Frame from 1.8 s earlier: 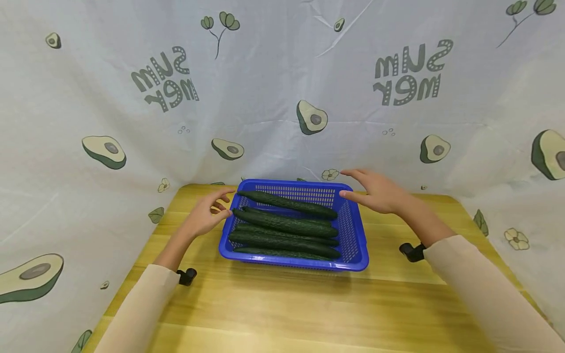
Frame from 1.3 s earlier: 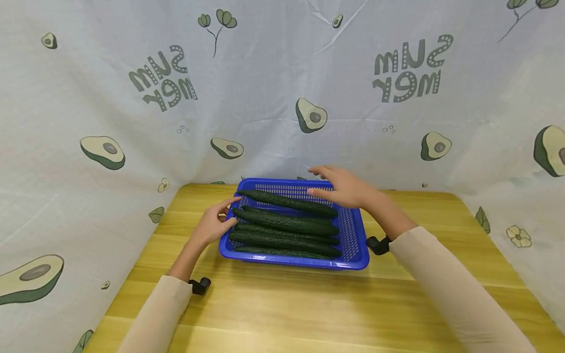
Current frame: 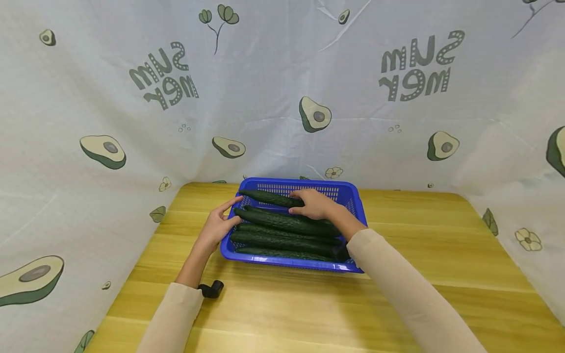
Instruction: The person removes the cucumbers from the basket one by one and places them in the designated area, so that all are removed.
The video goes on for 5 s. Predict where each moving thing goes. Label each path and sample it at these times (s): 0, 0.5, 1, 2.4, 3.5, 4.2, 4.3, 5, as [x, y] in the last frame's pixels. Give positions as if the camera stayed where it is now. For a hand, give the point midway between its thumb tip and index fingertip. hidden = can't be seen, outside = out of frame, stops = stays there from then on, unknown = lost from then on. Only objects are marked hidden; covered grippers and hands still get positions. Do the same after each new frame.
dark green cucumber: [288, 202] [286, 203] [285, 195] [359, 183] [431, 204] [422, 215] stops
right hand: [299, 204] [297, 205] [298, 196] [379, 184] [445, 205] [426, 217] stops

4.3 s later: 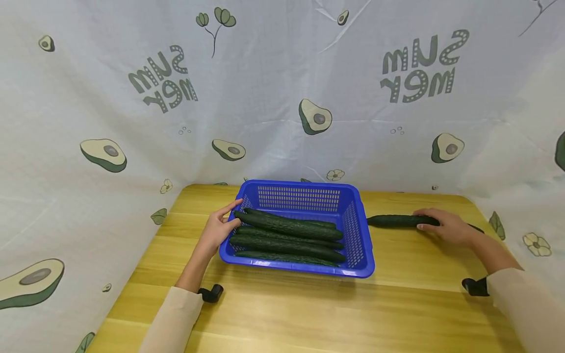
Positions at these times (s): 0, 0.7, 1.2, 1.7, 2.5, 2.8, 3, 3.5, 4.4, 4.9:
dark green cucumber: [288, 228] [288, 228] [288, 228] [288, 228] [288, 228] [288, 228] [288, 228] [286, 227] [290, 219] [290, 208]
right hand: [428, 221] [426, 218] [413, 205] [380, 192] [316, 193] [303, 201] [299, 209] [295, 229] [300, 221] [303, 210]

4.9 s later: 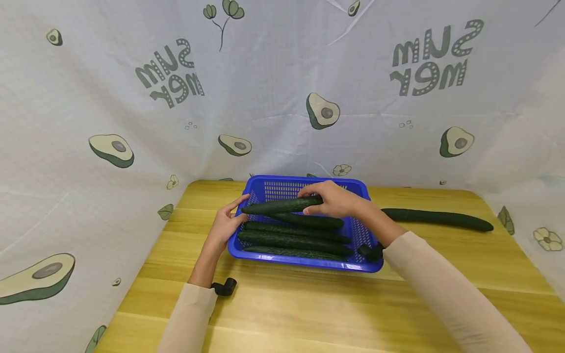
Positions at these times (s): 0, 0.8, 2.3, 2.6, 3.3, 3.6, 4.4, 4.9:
dark green cucumber: [298, 204] [343, 195] [442, 213] [446, 223] [440, 231] [436, 231] [434, 235] [439, 238]
right hand: [311, 205] [357, 196] [454, 214] [457, 225] [442, 233] [439, 232] [438, 229] [397, 197]

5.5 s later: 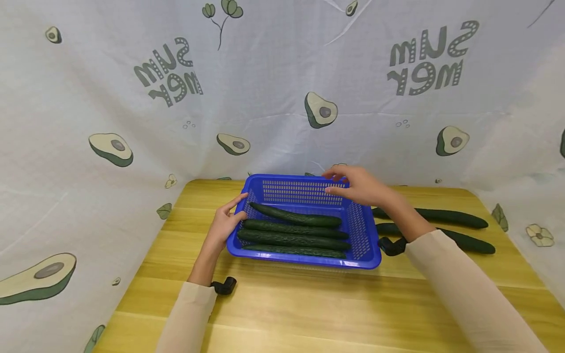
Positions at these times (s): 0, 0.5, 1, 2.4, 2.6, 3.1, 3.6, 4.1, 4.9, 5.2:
dark green cucumber: [295, 218] [295, 218] [295, 217] [301, 202] [305, 199] [322, 191] [351, 194] [384, 199] [434, 217] [445, 224]
right hand: [335, 185] [312, 195] [304, 209] [311, 203] [314, 200] [334, 191] [362, 193] [394, 199] [442, 216] [451, 225]

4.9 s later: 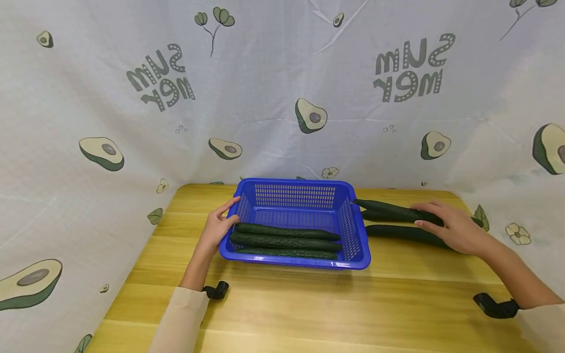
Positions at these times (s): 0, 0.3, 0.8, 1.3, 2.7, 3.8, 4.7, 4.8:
dark green cucumber: [418, 216] [426, 221] [424, 244] [420, 240] [397, 239] stops
right hand: [427, 217] [435, 225] [427, 246] [422, 245] [391, 213] [307, 197] [288, 214] [287, 215]

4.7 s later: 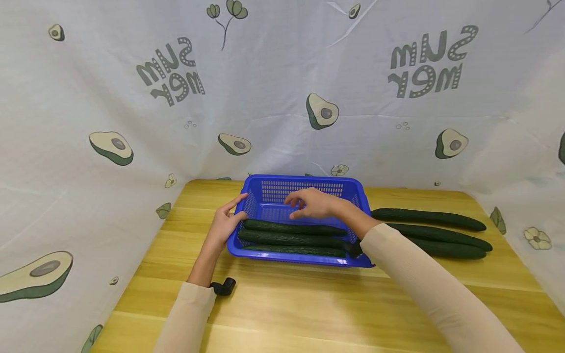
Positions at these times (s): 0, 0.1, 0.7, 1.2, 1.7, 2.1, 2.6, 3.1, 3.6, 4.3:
dark green cucumber: [294, 228] [294, 228] [293, 228] [293, 229] [292, 220] [297, 208] [305, 194] [330, 186] [373, 191] [439, 211]
right hand: [297, 212] [296, 213] [292, 227] [292, 230] [293, 222] [298, 209] [305, 192] [334, 185] [377, 189] [445, 208]

